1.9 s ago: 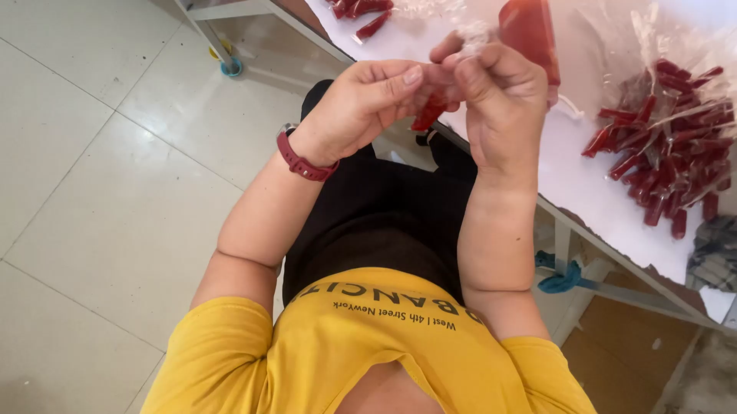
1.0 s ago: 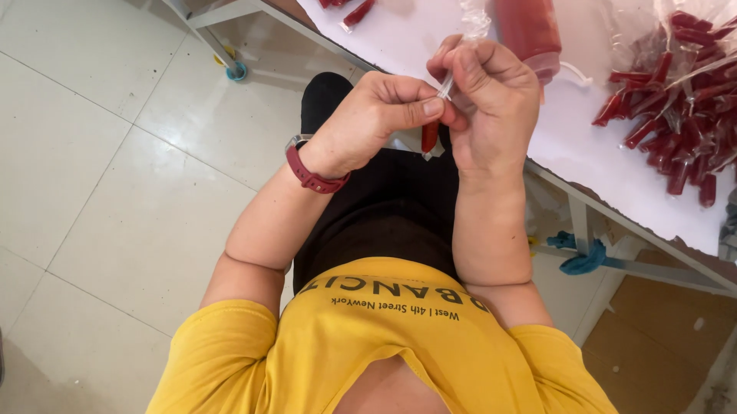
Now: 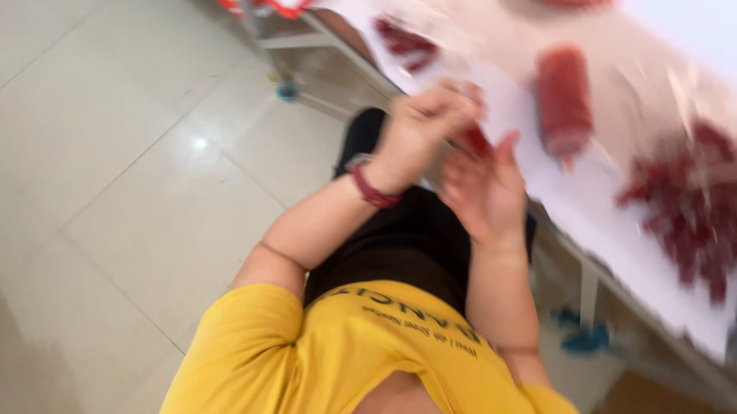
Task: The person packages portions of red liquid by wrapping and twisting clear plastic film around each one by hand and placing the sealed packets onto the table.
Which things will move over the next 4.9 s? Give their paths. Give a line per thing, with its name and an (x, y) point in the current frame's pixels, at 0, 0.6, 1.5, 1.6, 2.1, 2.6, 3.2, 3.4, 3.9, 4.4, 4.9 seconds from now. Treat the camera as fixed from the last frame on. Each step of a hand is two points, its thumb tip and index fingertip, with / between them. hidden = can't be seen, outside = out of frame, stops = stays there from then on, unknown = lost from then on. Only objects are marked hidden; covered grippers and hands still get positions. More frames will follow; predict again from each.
clear film packet of red liquid: (474, 138) (490, 170) (467, 132) (449, 135) (454, 91) (407, 119) (434, 119) (412, 112) (430, 89) (436, 107) (435, 122)
left hand: (465, 114)/(472, 117) (509, 155)/(517, 151) (467, 152)/(462, 149) (443, 152)/(433, 146) (453, 75)/(454, 71) (400, 116)/(400, 124) (419, 118)/(423, 123) (423, 90)/(431, 100) (415, 77)/(428, 79) (426, 113)/(431, 107) (422, 107)/(421, 119)
right hand: (513, 147)/(463, 141) (507, 175)/(493, 154) (461, 160)/(448, 135) (453, 145)/(445, 125) (421, 91)/(410, 88) (436, 110)/(439, 110) (546, 91)/(549, 83) (454, 135)/(482, 114) (419, 91)/(428, 84) (432, 120)/(433, 110) (498, 122)/(476, 136)

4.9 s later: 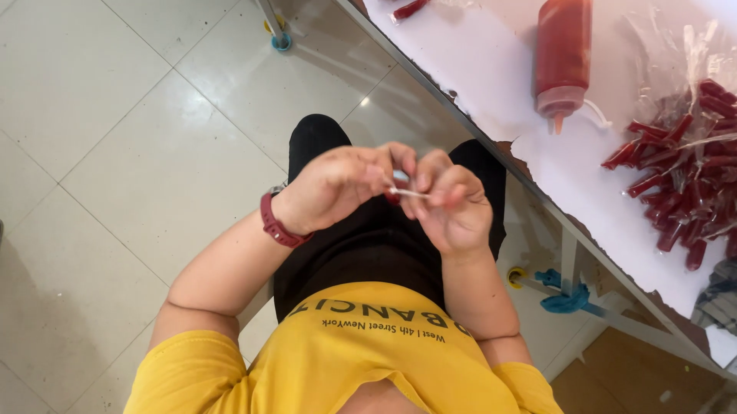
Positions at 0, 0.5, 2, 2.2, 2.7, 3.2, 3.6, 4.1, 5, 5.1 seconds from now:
clear film packet of red liquid: (395, 192) (422, 201) (388, 156) (379, 140) (389, 158) (381, 166) (373, 173) (425, 179) hidden hidden
left hand: (379, 177)/(379, 189) (416, 200)/(395, 199) (368, 130)/(371, 124) (371, 140)/(363, 117) (387, 135)/(396, 103) (391, 128)/(400, 116) (392, 141)/(409, 140) (426, 182)/(430, 186) (381, 126)/(392, 108) (372, 114)/(382, 97)
right hand: (461, 193)/(439, 204) (504, 182)/(479, 190) (369, 144)/(380, 140) (382, 144)/(386, 146) (400, 139)/(403, 131) (397, 139)/(397, 147) (460, 128)/(452, 130) (512, 141)/(502, 143) unknown

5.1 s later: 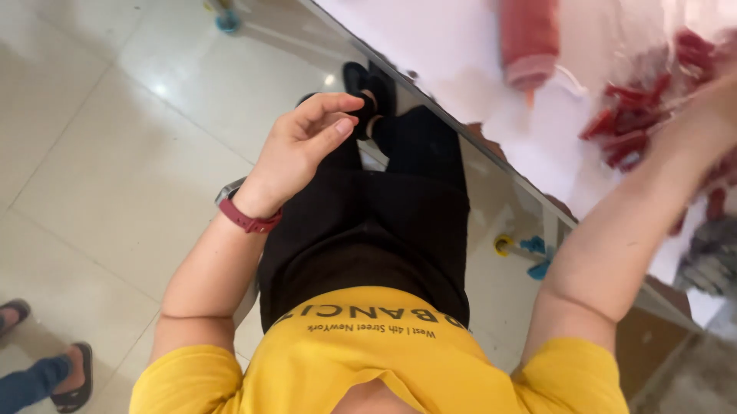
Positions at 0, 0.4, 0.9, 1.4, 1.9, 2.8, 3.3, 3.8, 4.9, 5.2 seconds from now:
clear film packet of red liquid: hidden (392, 9) (425, 11) (346, 125) (334, 164) (323, 145) (341, 136) (356, 163) (397, 197) (350, 230)
left hand: (346, 124)/(357, 103) (316, 108)/(320, 84) (318, 85)/(331, 73) (338, 106)/(359, 99) (332, 130)/(357, 138) (311, 118)/(322, 126) (336, 125)/(337, 121) (352, 161)/(346, 155) (380, 181)/(385, 179) (364, 210)/(366, 210)
right hand: (689, 40)/(697, 33) outside/(425, 17) outside (344, 105)/(346, 92) (335, 108)/(330, 106) (352, 136)/(316, 153) (361, 134)/(332, 125) (396, 149)/(358, 151) (370, 165)/(364, 169) (419, 141)/(435, 146)

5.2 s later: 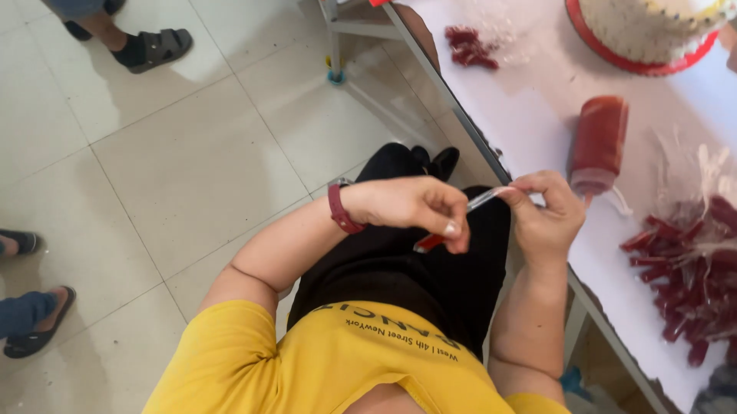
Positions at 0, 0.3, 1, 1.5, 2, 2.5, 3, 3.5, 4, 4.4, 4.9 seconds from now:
clear film packet of red liquid: (433, 240) (451, 172) (464, 172) (446, 167) (459, 161) (452, 195) (474, 198) (461, 183) (461, 196) (461, 174) (443, 182)
left hand: (459, 222)/(457, 225) (450, 166)/(457, 168) (452, 145)/(467, 147) (450, 152)/(458, 152) (457, 158)/(458, 154) (443, 170)/(439, 184) (475, 198)/(457, 193) (468, 181)/(477, 170) (451, 164)/(457, 157) (457, 148)/(459, 139) (460, 161)/(470, 141)
right hand: (503, 186)/(517, 193) (532, 192)/(545, 191) (439, 172)/(471, 162) (463, 159)/(469, 159) (464, 162)/(468, 155) (504, 198)/(484, 204) (555, 174)/(537, 180) (559, 159)/(545, 164) (492, 162)/(478, 163) (450, 162)/(467, 162) (466, 169)/(473, 167)

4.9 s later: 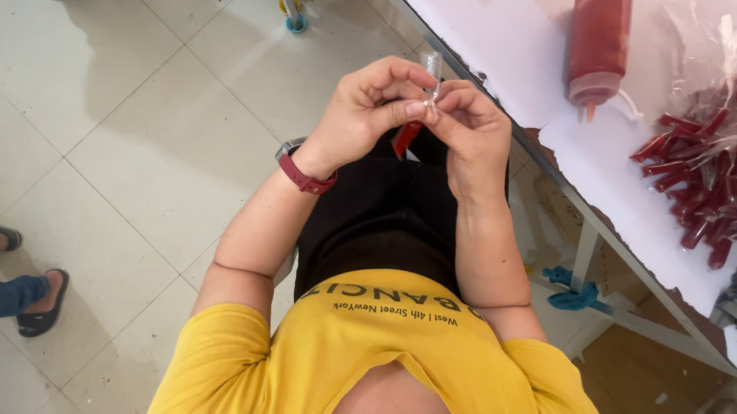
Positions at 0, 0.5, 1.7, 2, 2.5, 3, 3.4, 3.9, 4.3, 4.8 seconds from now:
clear film packet of red liquid: (407, 136) (417, 140) (669, 157) hidden hidden hidden hidden hidden hidden hidden
clear film packet of red liquid: hidden hidden hidden hidden outside outside (388, 134) (391, 154) (412, 163) (415, 153)
left hand: (422, 107)/(429, 81) (426, 99)/(420, 95) (488, 151)/(500, 122) (405, 78)/(412, 47) (354, 39)/(359, 15) (360, 34)/(379, 23) (384, 106)/(417, 105) (390, 120)/(420, 126) (415, 144)/(434, 147) (410, 130)/(428, 136)
right hand: (431, 115)/(438, 112) (440, 108)/(437, 110) outside outside outside outside (416, 67)/(420, 65) (420, 81)/(417, 82) (446, 78)/(441, 80) (471, 58)/(448, 72)

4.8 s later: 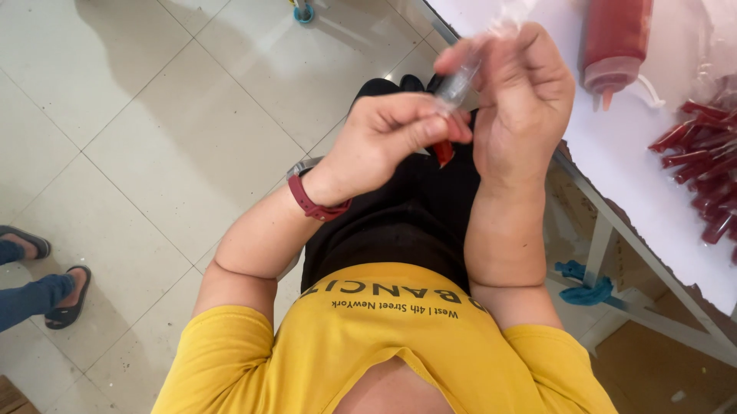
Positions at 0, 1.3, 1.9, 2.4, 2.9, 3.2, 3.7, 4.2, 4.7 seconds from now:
clear film packet of red liquid: (443, 146) (429, 127) (417, 141) (436, 189) (426, 144) (416, 170) (418, 143) (428, 125) (432, 126)
left hand: (439, 122)/(456, 129) (423, 114)/(431, 119) (399, 146)/(397, 146) (439, 188)/(449, 182) (421, 145)/(428, 145) (415, 173)/(421, 174) (420, 107)/(441, 105) (416, 100)/(442, 100) (429, 131)/(429, 128)
right hand: (507, 46)/(479, 63) (446, 124)/(421, 111) (441, 144)/(444, 133) (459, 138)/(467, 140) (533, 174)/(549, 168) (554, 170)/(569, 163) (399, 167)/(440, 140) (417, 111)/(422, 112) (437, 129)/(434, 120)

